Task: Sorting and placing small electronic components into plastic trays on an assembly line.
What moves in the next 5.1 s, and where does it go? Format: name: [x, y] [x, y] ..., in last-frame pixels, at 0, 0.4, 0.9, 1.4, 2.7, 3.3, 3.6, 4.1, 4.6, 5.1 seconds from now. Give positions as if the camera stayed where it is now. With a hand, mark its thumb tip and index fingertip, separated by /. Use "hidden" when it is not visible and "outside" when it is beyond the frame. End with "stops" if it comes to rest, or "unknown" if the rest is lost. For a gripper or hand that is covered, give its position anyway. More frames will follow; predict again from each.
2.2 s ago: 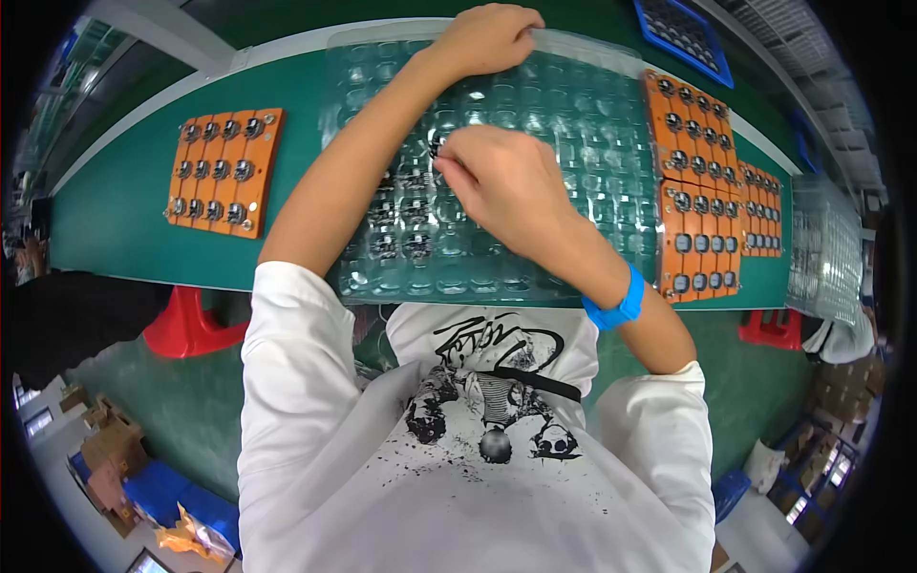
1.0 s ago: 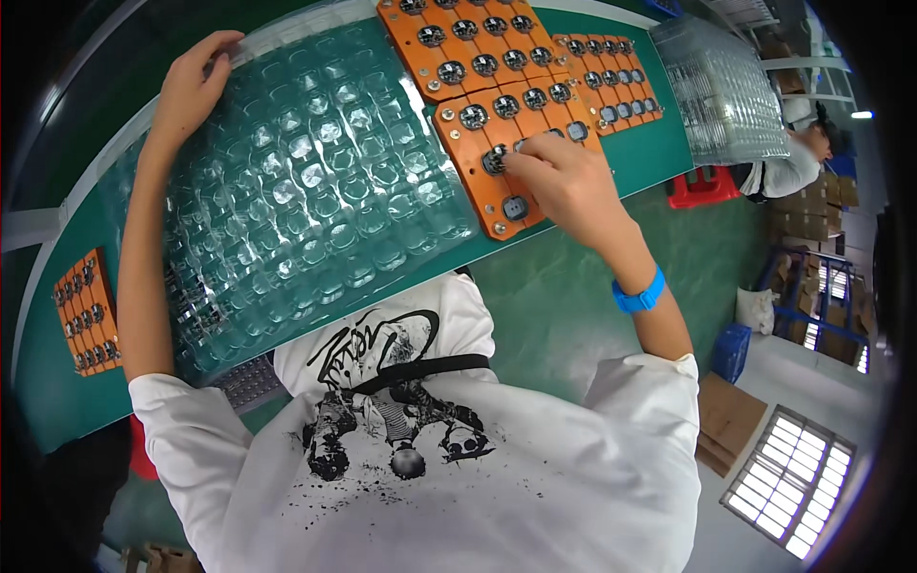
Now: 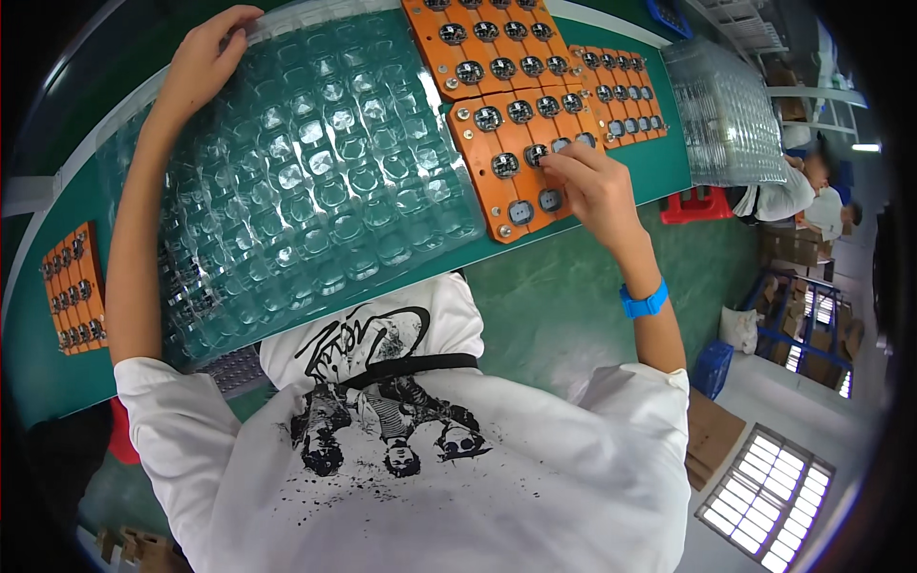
small round circuit board: hidden hidden hidden hidden hidden [583, 142] [564, 146] stops
left hand: [236, 32]/[253, 11] [237, 34]/[253, 14] [246, 32]/[258, 15] [229, 39]/[241, 24] outside [240, 30]/[255, 10] stops
right hand: [563, 173]/[549, 158] [559, 175]/[544, 165] [558, 167]/[547, 159] [558, 163]/[547, 154] [229, 283]/[224, 279] [606, 156]/[598, 142] [590, 169]/[575, 150] [584, 160]/[570, 142] [593, 152]/[585, 141] [603, 148]/[600, 140]

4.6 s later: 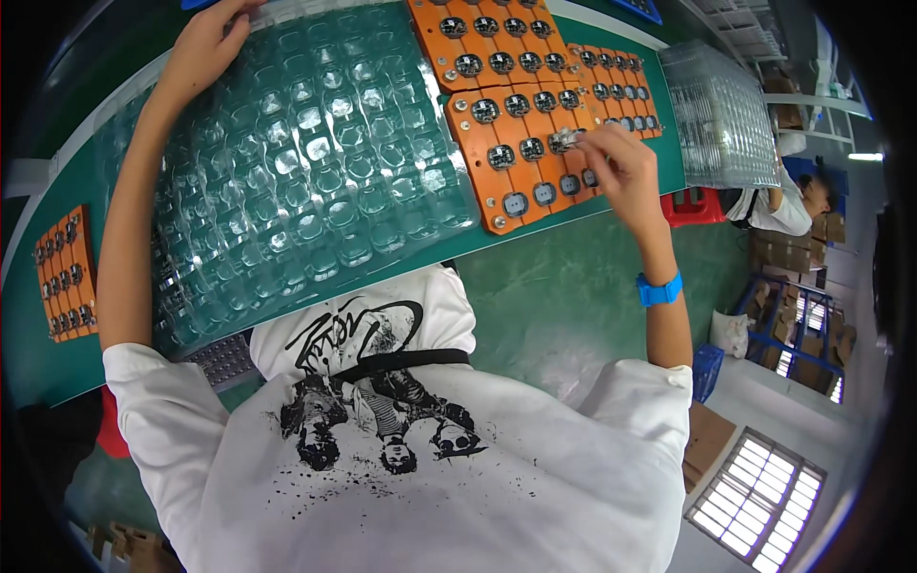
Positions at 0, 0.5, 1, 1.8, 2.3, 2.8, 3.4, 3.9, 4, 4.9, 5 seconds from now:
blue tray of round parts: outside outside outside outside outside outside outside outside outside [142, 17] [137, 21]
small round circuit board: hidden hidden hidden hidden hidden [599, 145] [627, 135] [615, 123] stops
left hand: [239, 18]/outside [239, 18]/outside [238, 20]/[254, 1] [274, 26]/[279, 10] [278, 30]/[286, 15] [238, 18]/outside [242, 18]/outside [244, 22]/[260, 1] [249, 22]/[264, 1] [116, 45]/[117, 40] [109, 56]/[109, 53]
right hand: [590, 149]/[582, 137] [599, 146]/[597, 138] [596, 147]/[591, 135] [197, 286]/[209, 282] [328, 214]/[322, 208] [608, 163]/[603, 155] [639, 154]/[634, 142] [636, 136]/[629, 124] [637, 138]/[630, 127] [638, 138]/[631, 132] [634, 131]/[630, 126]

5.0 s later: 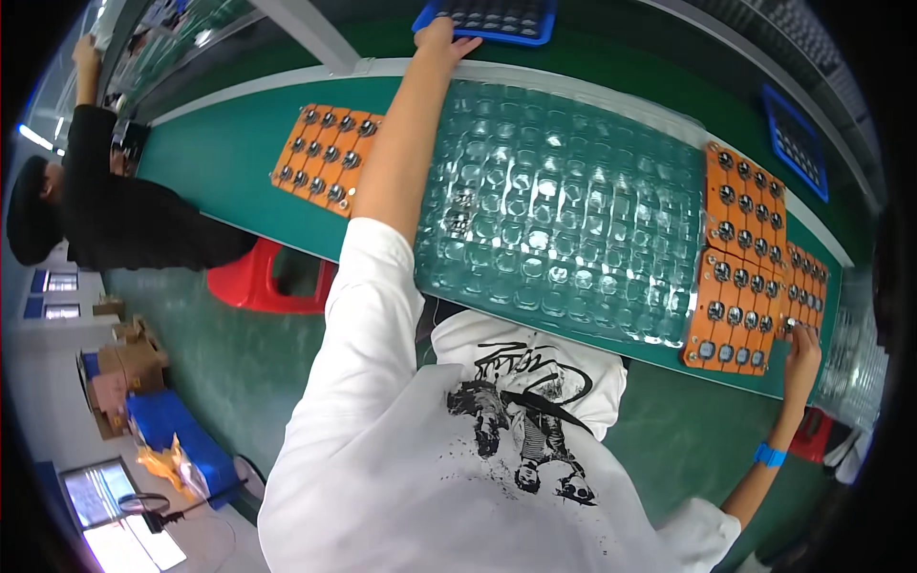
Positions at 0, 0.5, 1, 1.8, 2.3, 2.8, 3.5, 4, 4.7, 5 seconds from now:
orange component fixture plate: [330, 158] [330, 158] [330, 158] [330, 158] [330, 158] [334, 153] [379, 104] [375, 87] [422, 23] [419, 19]
blue tray of round parts: [487, 14] [480, 9] [389, 75] [240, 168] [239, 172] stops
left hand: [449, 22]/[445, 18] [445, 13]/[440, 6] [312, 108]/[320, 99] [225, 210]/[224, 203] [233, 207]/[237, 206] [281, 180]/[289, 177] [336, 138]/[344, 136] [334, 110]/[331, 108] [386, 37]/[387, 36] [373, 28]/[378, 27]

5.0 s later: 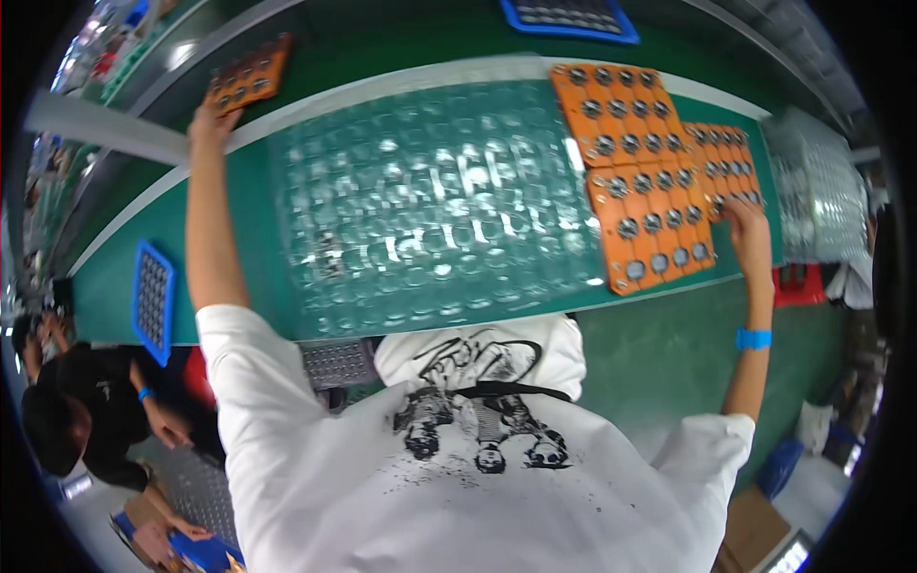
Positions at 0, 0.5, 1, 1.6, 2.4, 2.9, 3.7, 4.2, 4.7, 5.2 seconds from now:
orange component fixture plate: [249, 74] [207, 117] [213, 111] [222, 101] stops
small round circuit board: hidden hidden [336, 237] [313, 224] [732, 200] stops
left hand: [215, 100]/[219, 96] [232, 106]/[239, 99] [252, 112]/[258, 103] [244, 113]/[252, 103] [222, 140]/[228, 131] stops
right hand: [733, 211]/[731, 205] [565, 234]/[565, 221] [339, 243]/[345, 242] [345, 242]/[345, 236] [749, 211]/[741, 198] [746, 216]/[739, 201] [758, 186]/[753, 174] [747, 181]/[742, 167] [749, 182]/[748, 170] [740, 203]/[739, 199]

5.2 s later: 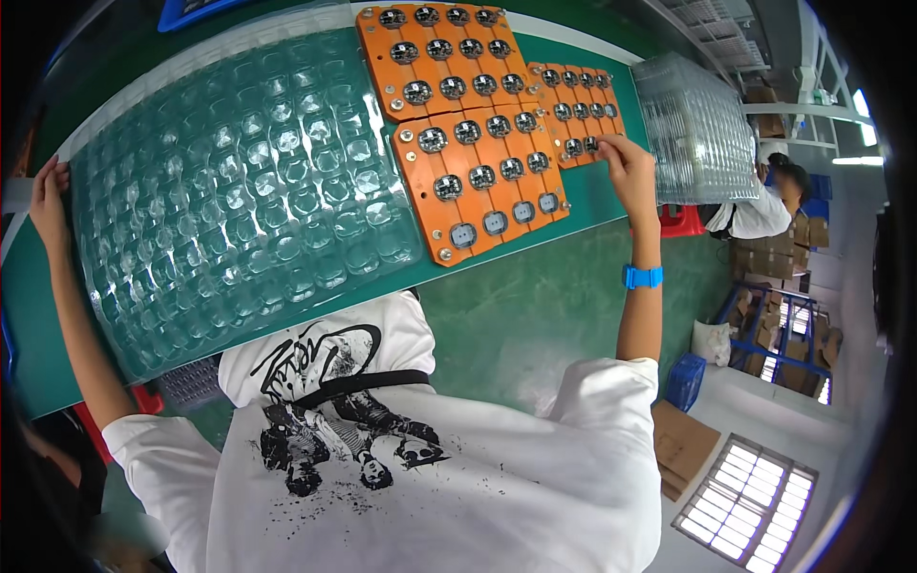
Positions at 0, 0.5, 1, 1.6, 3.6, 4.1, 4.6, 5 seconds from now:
clear plastic blister tray: [236, 201] [236, 201] [236, 201] [236, 201] [236, 201] [236, 201] [353, 100] [738, 113]
blue tray of round parts: [208, 9] [208, 9] [208, 9] [208, 9] [27, 275] [43, 319] [54, 318] [54, 312]
left hand: [50, 171]/[55, 156] [50, 172]/[55, 157] [53, 169]/[58, 154] [83, 104]/[83, 96] [45, 364]/[49, 355] [67, 399]/[71, 377] [70, 397]/[76, 382] [69, 390]/[74, 375]
right hand: [602, 146]/[601, 142] [598, 149]/[598, 144] [601, 196]/[605, 186] [581, 198]/[585, 184] [532, 208]/[545, 185] [272, 314]/[255, 286] [538, 169]/[535, 147] [769, 200]/[775, 178]

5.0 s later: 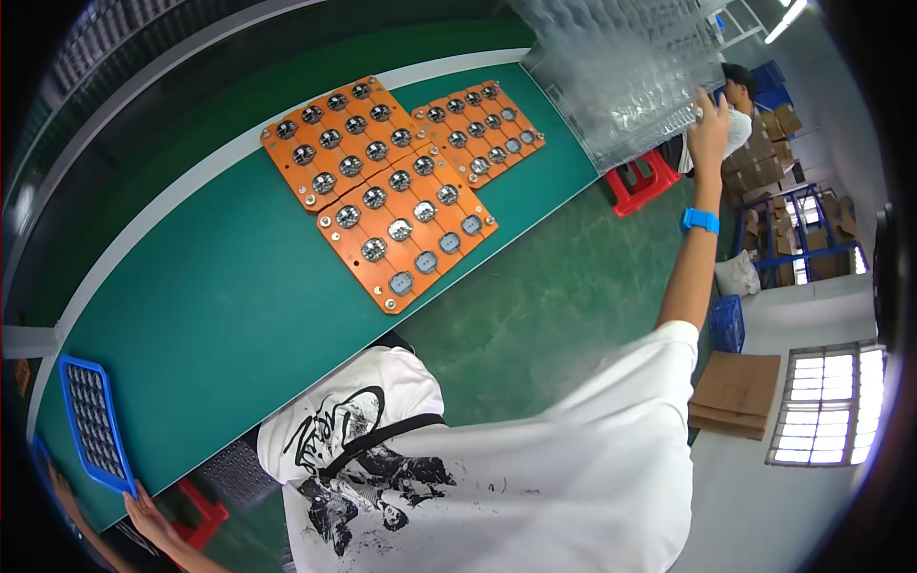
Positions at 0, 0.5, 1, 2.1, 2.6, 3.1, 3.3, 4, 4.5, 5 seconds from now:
clear plastic blister tray: [623, 50] [623, 86] [614, 78] [603, 100] [603, 100] [603, 100] [603, 100] [603, 100] hidden hidden
blue tray of round parts: [96, 425] [96, 431] [97, 433] [104, 422] [112, 410] stops
left hand: [123, 494]/[126, 482] [123, 500]/[126, 488] [128, 507]/[129, 494] [140, 476]/[154, 482] [220, 470]/[222, 490] [243, 437]/[259, 473] [242, 435]/[249, 472] [237, 437]/[249, 473] [223, 429]/[230, 466] [229, 427]/[232, 466]
right hand: [694, 112]/[687, 89] [623, 99]/[639, 90] [608, 100]/[613, 92] [573, 104]/[574, 102] [586, 127]/[597, 134] [578, 151]/[573, 154] [549, 152]/[545, 157] [575, 176]/[573, 179] [559, 162]/[557, 170] [567, 159]/[572, 165]

